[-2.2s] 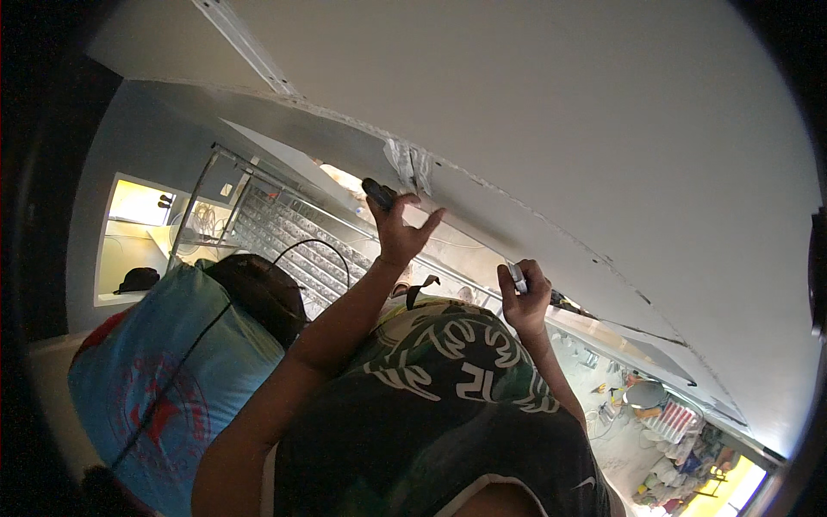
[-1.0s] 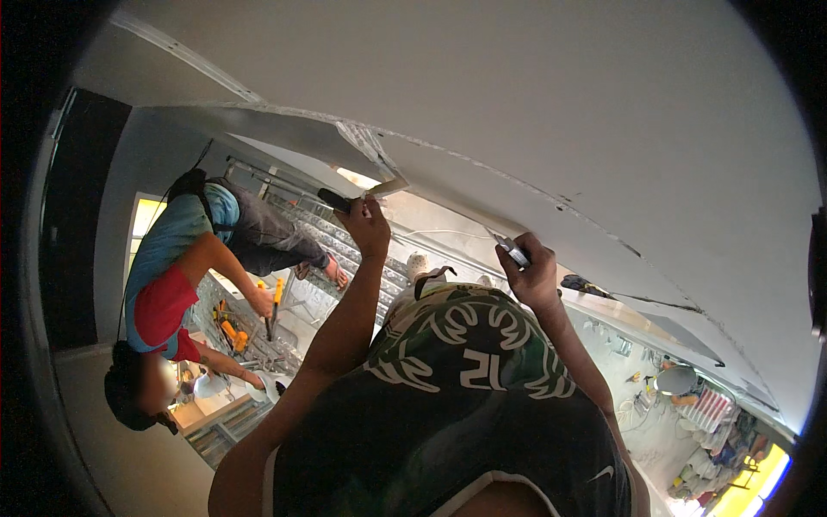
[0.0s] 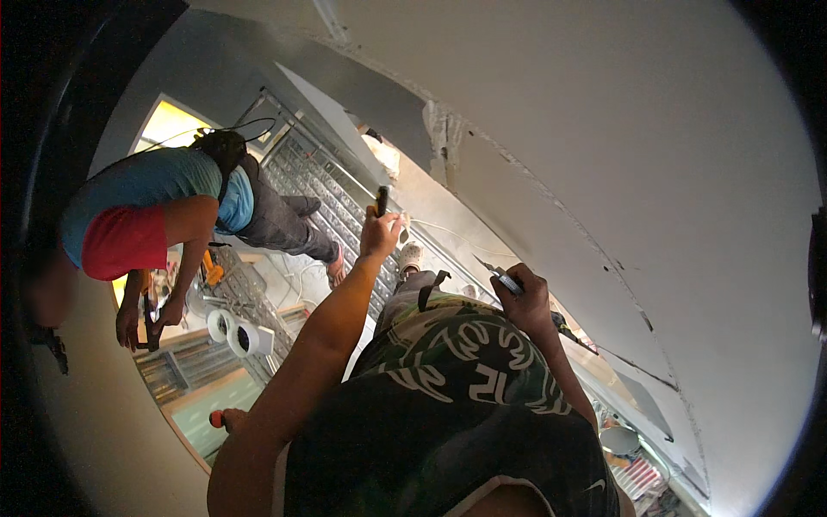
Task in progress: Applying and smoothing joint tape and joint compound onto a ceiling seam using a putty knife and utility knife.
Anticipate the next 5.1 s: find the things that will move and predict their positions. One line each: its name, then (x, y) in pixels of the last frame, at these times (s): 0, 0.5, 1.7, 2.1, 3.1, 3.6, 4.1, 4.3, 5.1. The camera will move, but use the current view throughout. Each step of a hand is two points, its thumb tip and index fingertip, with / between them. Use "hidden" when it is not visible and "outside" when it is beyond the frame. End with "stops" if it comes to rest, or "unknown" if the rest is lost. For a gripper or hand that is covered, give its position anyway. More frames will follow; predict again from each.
putty knife with black and yellow handle: (381, 209) (372, 221) (387, 219) (381, 225) (386, 221) (390, 217) (408, 216) (413, 210) (399, 193)
silver utility knife: (504, 278) (476, 240) (469, 230) (475, 217) (471, 220) (466, 225) (476, 216) stops
left hand: (401, 220)/(395, 214) (394, 221)/(386, 211) (402, 231)/(385, 230) (396, 237)/(381, 238) (400, 236)/(384, 237) (406, 229)/(390, 232) (434, 203)/(436, 216) (434, 191)/(441, 192) (413, 159)/(424, 165)
right hand: (496, 280)/(505, 282) (479, 249)/(480, 248) (466, 243)/(474, 243) (472, 227)/(481, 221) (465, 231)/(475, 228) (461, 237)/(471, 233) (474, 228)/(483, 218) (473, 229)/(482, 216) (478, 237)/(476, 210)

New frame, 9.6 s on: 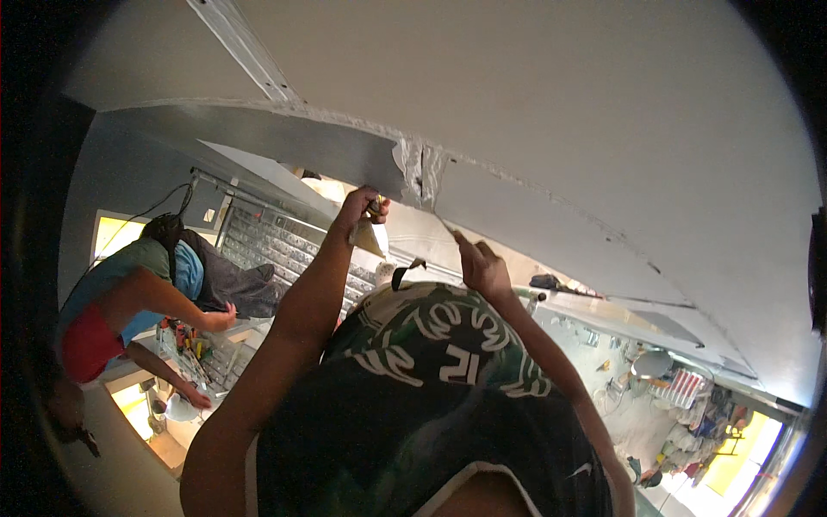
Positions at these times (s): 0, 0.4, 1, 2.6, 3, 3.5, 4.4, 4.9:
silver utility knife: (452, 231) (456, 214) (451, 213) (437, 218) stops
right hand: (466, 254)/(457, 231) (468, 234)/(459, 214) (463, 232)/(454, 209) (448, 246)/(440, 217) (451, 236)/(441, 209) stops

